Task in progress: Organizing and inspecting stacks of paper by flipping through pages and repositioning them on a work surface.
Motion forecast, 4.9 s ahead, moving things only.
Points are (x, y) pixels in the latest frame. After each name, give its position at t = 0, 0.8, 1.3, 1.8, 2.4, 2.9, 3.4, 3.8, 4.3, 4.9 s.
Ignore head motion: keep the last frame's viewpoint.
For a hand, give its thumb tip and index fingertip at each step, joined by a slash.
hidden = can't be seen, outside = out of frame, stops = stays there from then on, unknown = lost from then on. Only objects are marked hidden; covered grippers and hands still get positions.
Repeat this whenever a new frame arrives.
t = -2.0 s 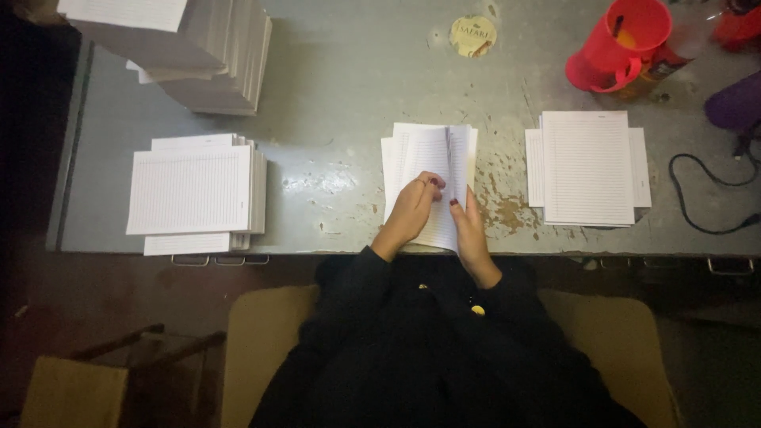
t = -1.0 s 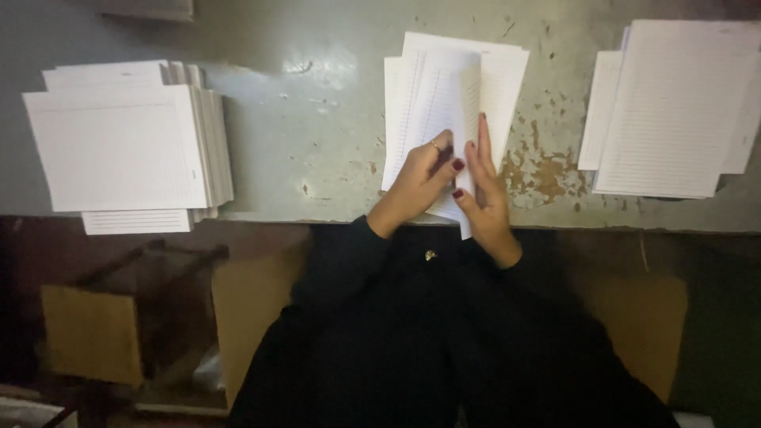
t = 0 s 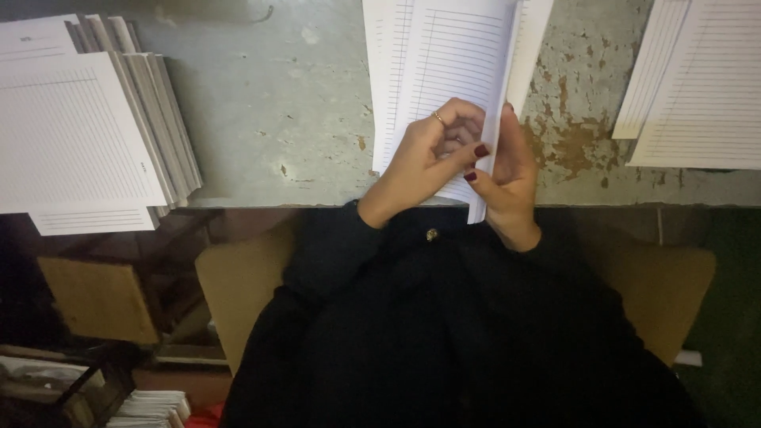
left hand: (487, 146)/(486, 125) (484, 148)/(488, 123) (483, 144)/(491, 121) (482, 144)/(492, 122) (483, 144)/(492, 125) (464, 139)/(478, 106) (488, 151)/(494, 129) (487, 148)/(496, 126) (486, 147)/(497, 128) (476, 143)/(486, 110)

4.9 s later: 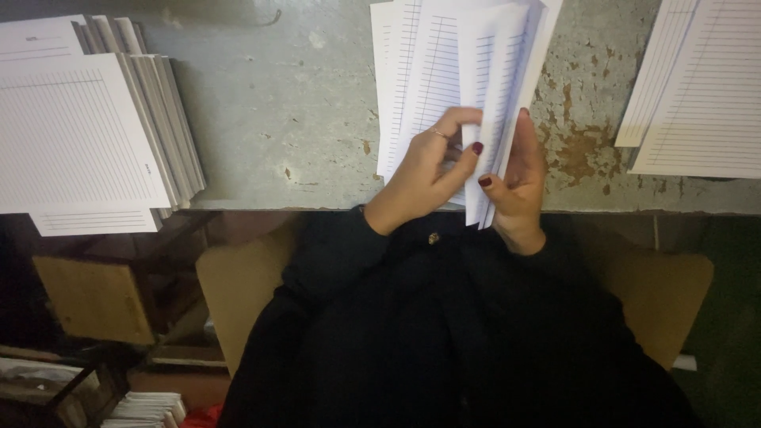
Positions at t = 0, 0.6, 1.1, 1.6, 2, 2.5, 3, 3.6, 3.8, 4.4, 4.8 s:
left hand: (482, 147)/(493, 115) (490, 153)/(500, 143) (484, 149)/(491, 113) (490, 155)/(500, 140) (489, 153)/(502, 136) (491, 157)/(501, 137) (491, 155)/(501, 137) (487, 153)/(500, 135) (488, 150)/(499, 125) (492, 155)/(500, 145) (492, 155)/(501, 144)

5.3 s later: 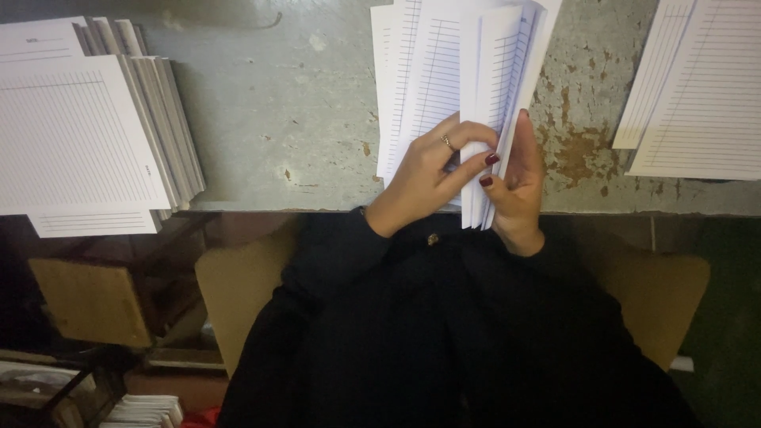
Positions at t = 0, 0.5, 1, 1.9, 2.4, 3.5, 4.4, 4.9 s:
left hand: (489, 155)/(499, 146) (481, 152)/(497, 140) (494, 159)/(500, 148) (477, 150)/(482, 98) (494, 164)/(500, 148) (483, 153)/(496, 129) (495, 160)/(501, 151) (473, 153)/(498, 136)

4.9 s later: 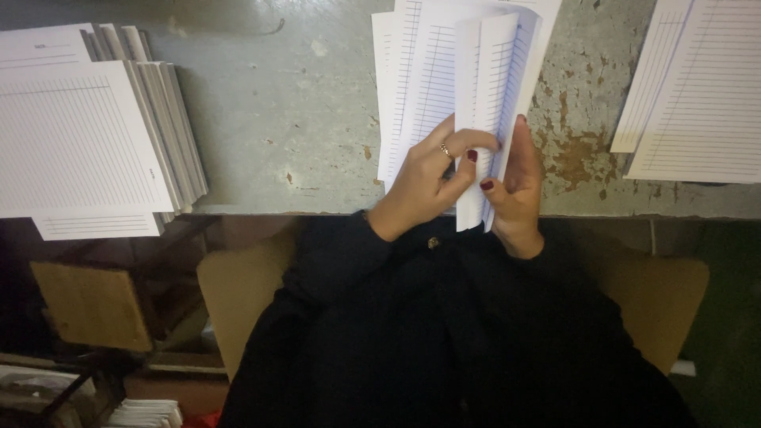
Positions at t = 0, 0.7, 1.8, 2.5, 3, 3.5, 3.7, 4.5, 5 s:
bundle of lined paper sheets: (476, 109) (476, 109) (479, 127) (269, 170) (375, 184) outside outside (754, 116) (754, 116)
bundle of lined paper sheets: (404, 71) (404, 71) (404, 71) (404, 71) (404, 71) (404, 71) (404, 71) (404, 71) (433, 87)
left hand: (472, 156)/(497, 139) (492, 163)/(500, 150) (446, 161)/(446, 101) (267, 171)/(258, 164) (312, 206)/(307, 208) (655, 144)/(649, 66) (673, 119)/(680, 45) (442, 141)/(444, 108) (385, 147)/(370, 100)
right hand: (487, 178)/(525, 117) (489, 178)/(525, 120) (512, 169)/(506, 146) (354, 194)/(330, 172) (431, 204)/(430, 182) (758, 175)/outside outside (489, 187)/(530, 149) (496, 189)/(525, 145)

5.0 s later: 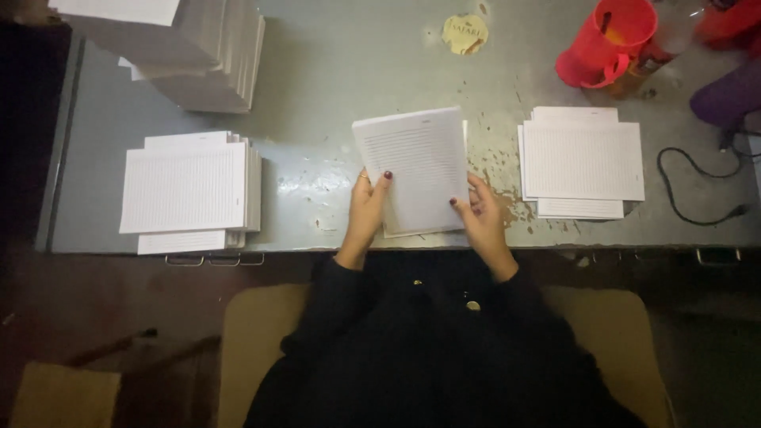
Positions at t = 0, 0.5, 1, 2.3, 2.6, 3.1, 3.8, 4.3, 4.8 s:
bundle of lined paper sheets: (415, 171) (429, 183) (429, 179) (435, 178) (435, 177) (431, 178) (436, 178) (434, 183) (435, 184)
left hand: (389, 172)/(380, 156) (379, 190)/(390, 178) (386, 191)/(395, 175) (416, 164)/(397, 148) (420, 167)/(399, 147) (411, 171)/(400, 160) (402, 176)/(395, 152) (395, 191)/(397, 175) (397, 185)/(397, 170)
right hand: (454, 197)/(465, 173) (463, 185)/(465, 171) (460, 191)/(464, 175) (449, 197)/(470, 168) (449, 199)/(468, 171) (449, 201)/(467, 174) (458, 191)/(469, 171) (457, 200)/(455, 190) (453, 201)/(455, 191)

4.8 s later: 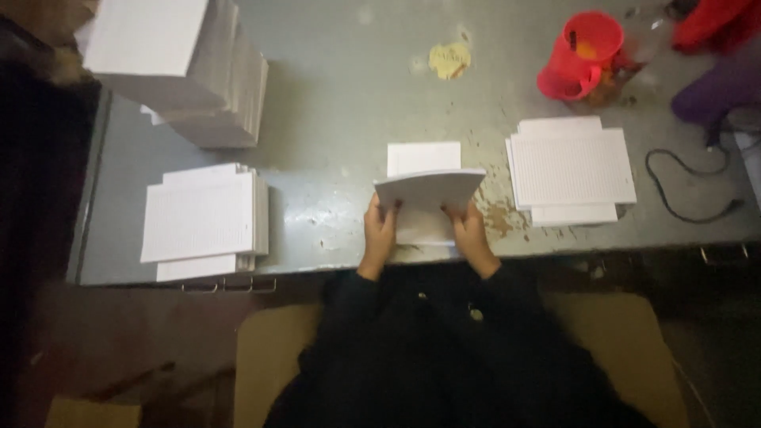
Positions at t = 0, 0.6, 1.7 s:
right hand: (449, 214)/(449, 205) (453, 202)/(472, 166) (454, 207)/(455, 201)

